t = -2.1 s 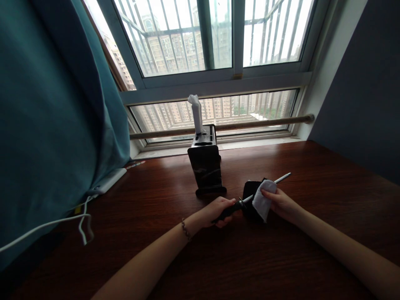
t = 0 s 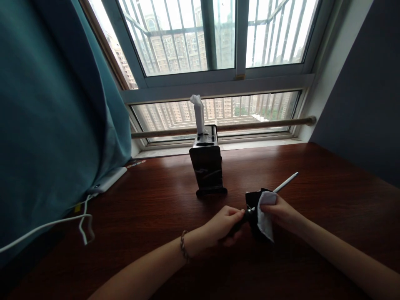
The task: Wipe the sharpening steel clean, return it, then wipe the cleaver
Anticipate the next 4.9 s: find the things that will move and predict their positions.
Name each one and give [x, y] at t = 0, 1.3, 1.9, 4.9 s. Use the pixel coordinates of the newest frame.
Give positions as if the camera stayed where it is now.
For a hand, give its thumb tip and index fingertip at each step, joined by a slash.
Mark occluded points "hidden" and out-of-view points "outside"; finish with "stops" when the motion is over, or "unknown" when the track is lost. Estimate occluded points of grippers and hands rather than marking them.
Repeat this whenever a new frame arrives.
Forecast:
sharpening steel with black handle: [256, 208] [257, 198] [259, 203] [254, 200]
grey and black cloth: [262, 212] [277, 187] [288, 180] hidden
right hand: [259, 209]/[255, 201] [274, 178]/[275, 178] [287, 171]/[288, 171] unknown

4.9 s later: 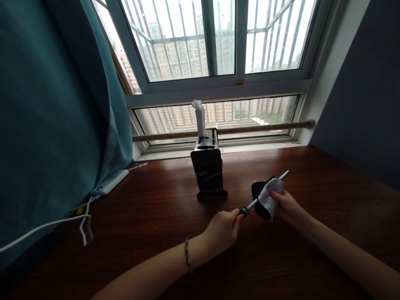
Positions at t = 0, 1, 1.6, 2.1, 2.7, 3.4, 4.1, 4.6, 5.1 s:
sharpening steel with black handle: [254, 203] [252, 203] [251, 199] [218, 192] [138, 70] [194, 74] [200, 86] [211, 107] [205, 125]
grey and black cloth: hidden [265, 200] [281, 185] [277, 194] [272, 205] [270, 205] stops
left hand: [242, 217]/[241, 223] [243, 216]/[240, 209] [237, 200]/[241, 202] [208, 183]/[213, 179] [131, 54]/[150, 73] [192, 55]/[193, 67] [202, 67]/[200, 80] [216, 97]/[212, 103] [205, 104]/[200, 114]

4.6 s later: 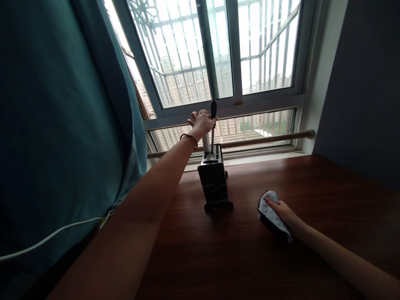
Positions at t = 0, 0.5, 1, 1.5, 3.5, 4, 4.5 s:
sharpening steel with black handle: [213, 128] [209, 143] stops
grey and black cloth: [272, 215] [271, 215] [272, 216] [272, 215] [254, 209] [280, 199] [275, 203]
cleaver with white-wrapped handle: [206, 143] [206, 143] [206, 143] [205, 142] [240, 184] [260, 201] [249, 215]
left hand: [218, 119]/[214, 123] [208, 125]/[205, 133] [206, 130]/[203, 129] [209, 137]/[208, 138] [212, 177]/[210, 177] [242, 223]/[244, 212] [249, 233]/[245, 236]
right hand: [263, 199]/[263, 207] [263, 201]/[263, 208] [263, 200]/[263, 208] [263, 200]/[263, 207] [270, 202]/[263, 199] [277, 188]/[276, 187] [279, 190]/[278, 192]

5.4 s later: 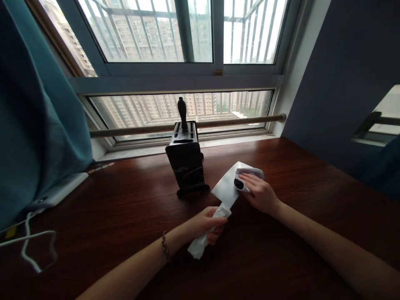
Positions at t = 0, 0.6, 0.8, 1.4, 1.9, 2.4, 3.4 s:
grey and black cloth: [247, 178] [255, 173] [253, 173] [239, 192] [250, 183] [235, 193] [241, 188]
cleaver with white-wrapped handle: [224, 201] [227, 202] [229, 202] [229, 207] [232, 209] stops
left hand: [228, 221]/[222, 222] [231, 225]/[225, 224] [232, 226]/[226, 225] [233, 228]/[226, 227] [231, 235]/[225, 233] stops
right hand: [242, 194]/[235, 181] [252, 179]/[249, 177] [254, 177]/[252, 179] [236, 204]/[231, 197] [243, 189]/[243, 188] [233, 206]/[224, 196] [237, 198]/[231, 190]

